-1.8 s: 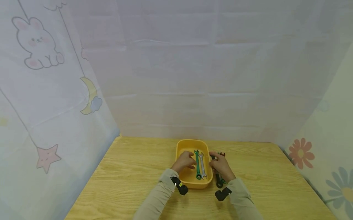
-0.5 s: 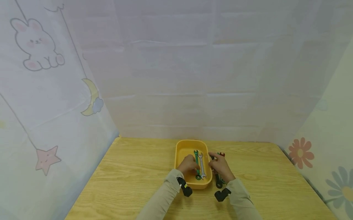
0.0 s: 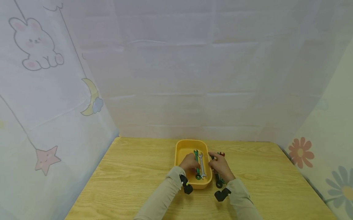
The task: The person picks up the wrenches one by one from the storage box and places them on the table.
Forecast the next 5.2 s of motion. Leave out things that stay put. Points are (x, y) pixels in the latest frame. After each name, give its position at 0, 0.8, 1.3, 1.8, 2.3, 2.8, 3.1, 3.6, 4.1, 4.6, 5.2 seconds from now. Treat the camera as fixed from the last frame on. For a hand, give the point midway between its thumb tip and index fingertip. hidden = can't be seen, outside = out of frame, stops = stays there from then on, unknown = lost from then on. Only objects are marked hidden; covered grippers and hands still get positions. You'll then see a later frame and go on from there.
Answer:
left hand: (203, 169) (202, 166) (202, 166) (201, 167) (199, 167) (199, 165) (199, 165) (199, 161) stops

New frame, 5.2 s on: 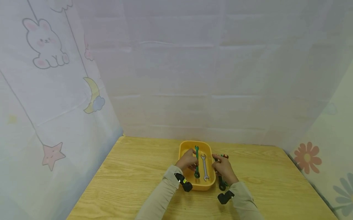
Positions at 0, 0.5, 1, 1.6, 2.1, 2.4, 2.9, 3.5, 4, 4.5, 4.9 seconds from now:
green combination wrench: (197, 161) (196, 161) (195, 160) (193, 160) (192, 159) (191, 158) (189, 157) (186, 156) (185, 156) (183, 156) (180, 156)
left hand: (202, 159) (201, 159) (200, 159) (197, 158) (197, 157) (196, 156) (194, 156) (191, 154) (189, 153) (187, 153) (185, 153)

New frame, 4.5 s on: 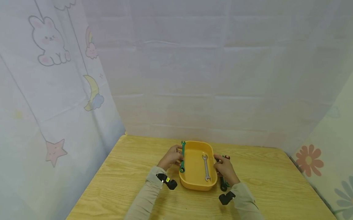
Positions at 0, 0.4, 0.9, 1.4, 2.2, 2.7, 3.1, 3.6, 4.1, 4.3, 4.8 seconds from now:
green combination wrench: (183, 156) (181, 156) (179, 157) (178, 158) (176, 161) (175, 163) stops
left hand: (188, 153) (185, 153) (184, 153) (182, 154) (180, 158) (179, 161) unknown

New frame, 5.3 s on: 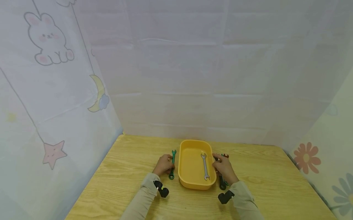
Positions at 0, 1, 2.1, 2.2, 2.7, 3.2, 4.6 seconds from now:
left hand: (177, 163) (176, 158) (179, 153) (178, 152) (180, 149) (181, 148) (187, 152)

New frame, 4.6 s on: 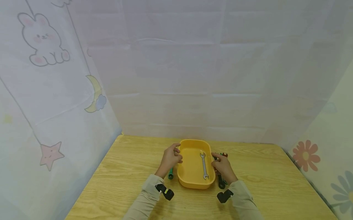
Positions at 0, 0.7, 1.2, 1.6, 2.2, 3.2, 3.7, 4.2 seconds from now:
left hand: (185, 151) (189, 153) (191, 154) (194, 155) (197, 156) (201, 159) (203, 161) unknown

